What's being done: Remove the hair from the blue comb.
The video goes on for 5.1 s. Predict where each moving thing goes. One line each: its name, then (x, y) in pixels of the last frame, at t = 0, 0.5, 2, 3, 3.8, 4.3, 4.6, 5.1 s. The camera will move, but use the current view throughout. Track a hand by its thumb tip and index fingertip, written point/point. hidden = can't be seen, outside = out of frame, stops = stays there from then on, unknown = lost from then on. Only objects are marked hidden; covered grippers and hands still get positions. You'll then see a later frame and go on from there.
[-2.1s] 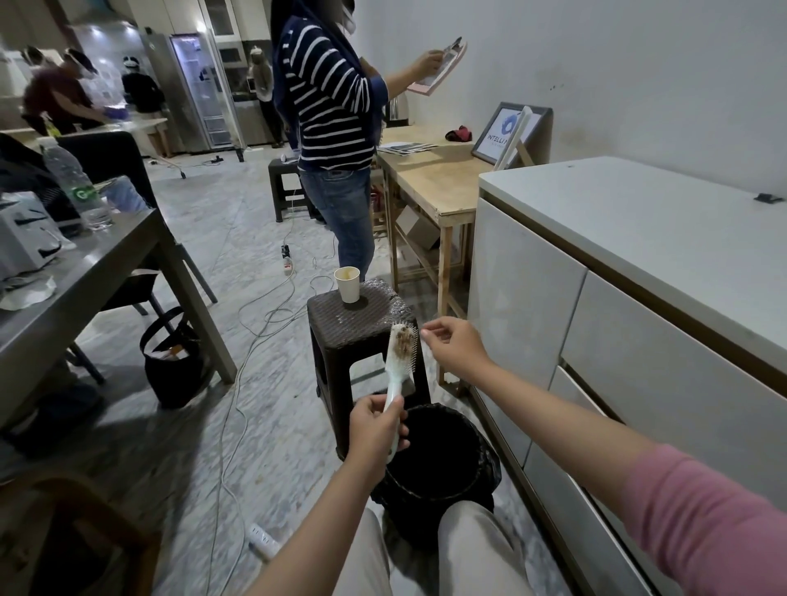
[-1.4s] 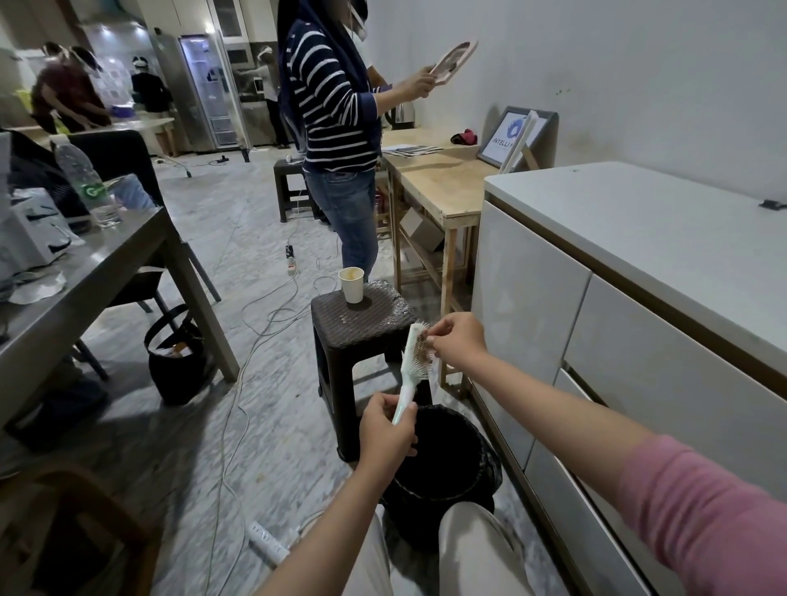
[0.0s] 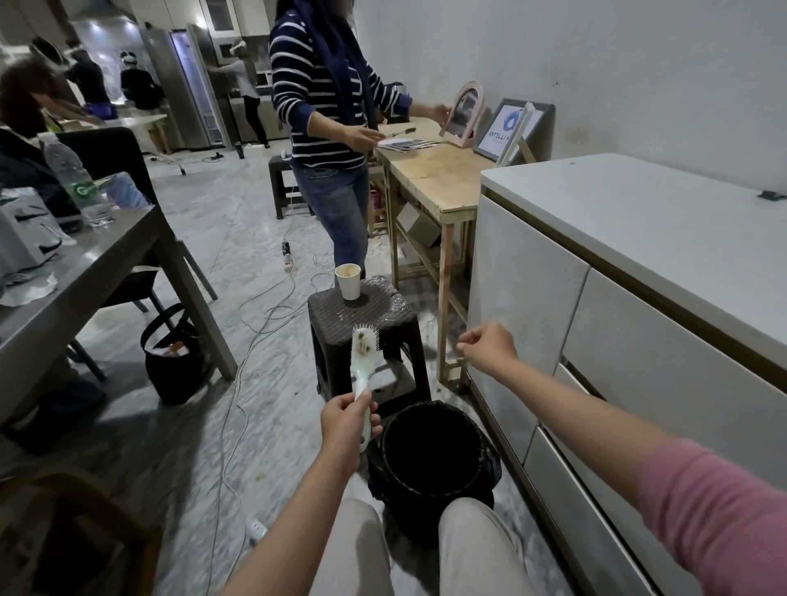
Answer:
pale blue hairbrush: (363, 379) (386, 375) (383, 366) (328, 391) (404, 365) (409, 367) (405, 370) (352, 399)
tuft of brown hair: (365, 344) (392, 339) (388, 333) (325, 361) hidden hidden hidden hidden
left hand: (368, 393)/(369, 398) (389, 390)/(387, 397) (386, 382)/(385, 390) (341, 400)/(337, 408) (407, 389)/(405, 392) (413, 393)/(407, 396) (407, 396)/(403, 400) (362, 413)/(363, 420)
right hand: (460, 345)/(459, 345) (437, 346)/(442, 350) (445, 333)/(436, 332) (488, 350)/(482, 346) (399, 334)/(423, 324) (416, 335)/(427, 332) (422, 338)/(422, 334) (459, 329)/(459, 327)

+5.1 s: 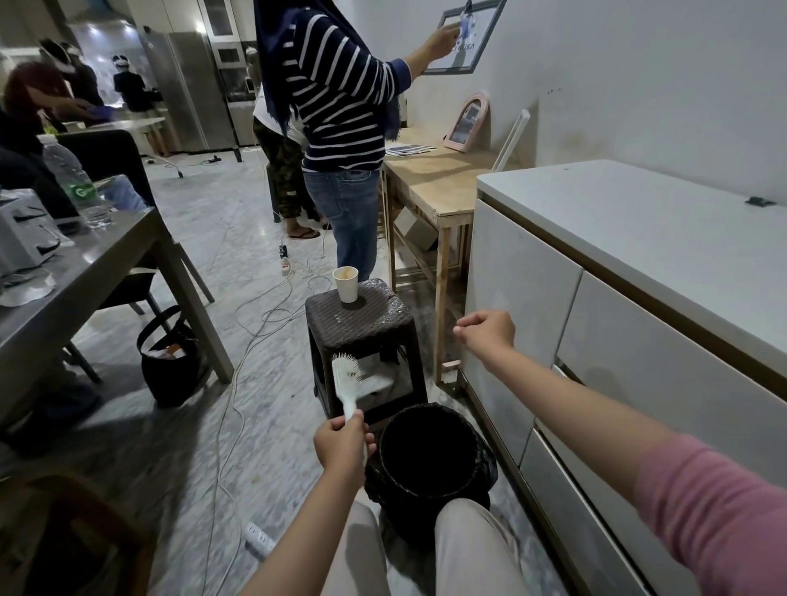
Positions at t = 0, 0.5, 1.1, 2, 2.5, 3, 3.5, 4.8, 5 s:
pale blue hairbrush: (349, 399) (358, 392) (399, 381) (399, 377) (393, 381) (385, 371) (368, 378) (374, 382) (406, 383)
left hand: (359, 413)/(360, 420) (367, 407)/(366, 414) (401, 403)/(397, 408) (399, 405)/(394, 410) (393, 406)/(388, 412) (391, 395)/(384, 404) (374, 400)/(370, 407) (378, 403)/(372, 408) (401, 410)/(398, 412)
right hand: (456, 331)/(456, 328) (460, 357)/(464, 352) (399, 349)/(432, 322) (406, 355)/(422, 357) (421, 349)/(422, 355) (402, 350)/(403, 361) (410, 339)/(417, 343) (440, 344)/(442, 340) (410, 335)/(424, 309)

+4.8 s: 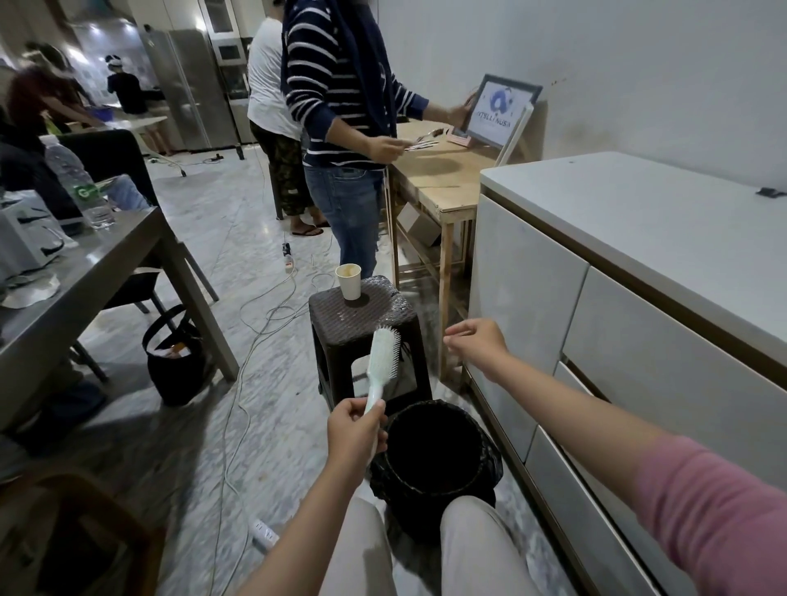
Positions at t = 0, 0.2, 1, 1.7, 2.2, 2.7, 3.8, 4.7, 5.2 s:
pale blue hairbrush: (378, 381) (410, 382) (414, 387) (382, 377) (392, 371) (399, 361) (381, 366) (368, 366) (368, 360)
left hand: (382, 402)/(376, 407) (405, 409)/(401, 411) (407, 411)/(406, 418) (385, 399)/(386, 406) (393, 391)/(393, 398) (403, 381)/(398, 390) (383, 382)/(384, 389) (372, 377)/(377, 386) (371, 374)/(371, 381)
right hand: (443, 342)/(446, 338) (413, 334)/(428, 306) (432, 319)/(436, 330) (447, 350)/(428, 331) (402, 339)/(416, 348) (407, 350)/(413, 352) (447, 343)/(443, 337) (438, 336)/(430, 331) (430, 344)/(433, 350)

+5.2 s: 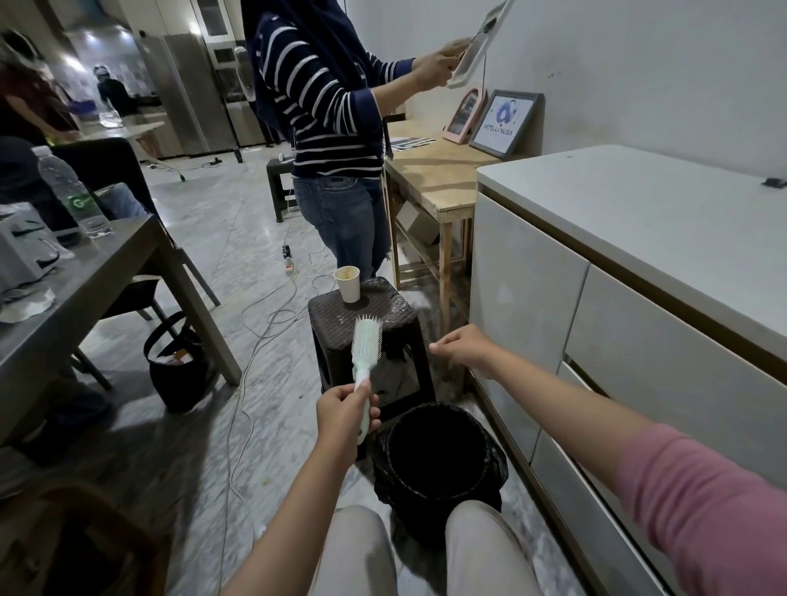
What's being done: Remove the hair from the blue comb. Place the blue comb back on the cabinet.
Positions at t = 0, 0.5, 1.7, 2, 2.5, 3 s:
pale blue hairbrush: (364, 367) (372, 366) (460, 222) (585, 166) outside outside
left hand: (368, 382)/(368, 389) (376, 383)/(376, 392) (459, 254)/(454, 242) (583, 194)/(571, 190) outside outside
right hand: (428, 348)/(431, 354) (451, 350)/(444, 358) (479, 196)/(487, 196) (609, 140)/(616, 149) outside outside

